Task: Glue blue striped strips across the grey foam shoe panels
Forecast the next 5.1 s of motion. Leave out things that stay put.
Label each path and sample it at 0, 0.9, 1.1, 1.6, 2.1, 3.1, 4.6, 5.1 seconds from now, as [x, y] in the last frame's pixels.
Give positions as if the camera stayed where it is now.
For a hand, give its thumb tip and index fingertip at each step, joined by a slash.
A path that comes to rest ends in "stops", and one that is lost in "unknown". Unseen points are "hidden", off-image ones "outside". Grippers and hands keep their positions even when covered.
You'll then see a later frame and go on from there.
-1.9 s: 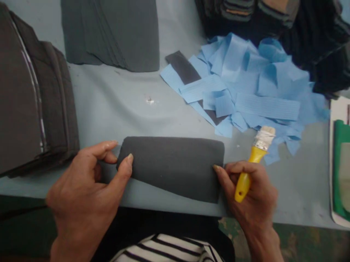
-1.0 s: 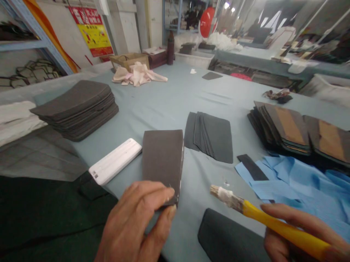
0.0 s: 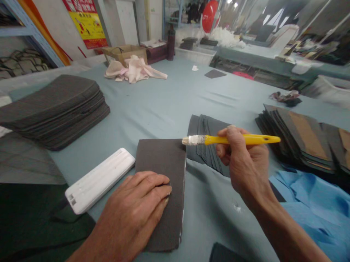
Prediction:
yellow-handled glue brush: [230, 140] [225, 145] [227, 160] [251, 223] outside [166, 147] [153, 129] [150, 177]
left hand: [161, 194]/[174, 195] [163, 194]/[172, 194] [164, 194]/[172, 193] [165, 195]/[172, 192] [164, 195]/[171, 194] [179, 224]/[179, 201] [183, 225]/[178, 200] [186, 229]/[182, 200]
right hand: [223, 121]/[217, 138] [213, 129]/[209, 146] [217, 143]/[211, 163] [228, 193]/[225, 222] [235, 225]/[229, 256] [147, 128]/[160, 147] [147, 118]/[143, 134] [134, 158]/[142, 184]

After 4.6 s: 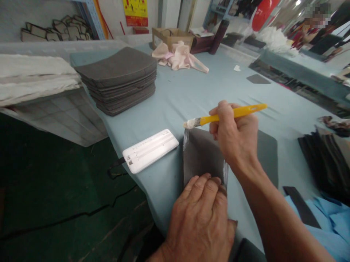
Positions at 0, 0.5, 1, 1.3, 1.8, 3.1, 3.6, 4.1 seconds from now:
yellow-handled glue brush: [224, 116] [231, 157] [332, 182] [340, 210] [248, 169] [278, 243] outside outside
left hand: [233, 210]/[226, 187] [236, 214]/[230, 189] [236, 209]/[232, 196] [212, 156]/[221, 158] [234, 124]/[214, 155] [232, 133]/[215, 156] [219, 180]/[216, 171] [206, 224]/[210, 175]
right hand: [219, 103]/[210, 118] [217, 136]/[213, 162] outside/[330, 174] [343, 178]/[331, 200] [237, 147]/[227, 171] [247, 201]/[235, 237] outside outside

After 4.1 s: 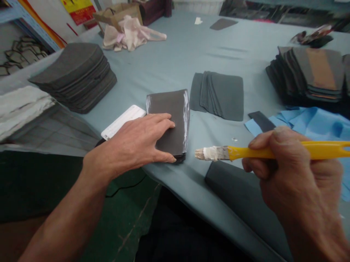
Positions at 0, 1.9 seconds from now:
yellow-handled glue brush: [271, 151] outside
brown-grey tapered foam panel: [170, 122] [274, 186]
left hand: [174, 159]/[173, 127] [281, 180]/[245, 158]
right hand: [264, 126]/[250, 150] outside

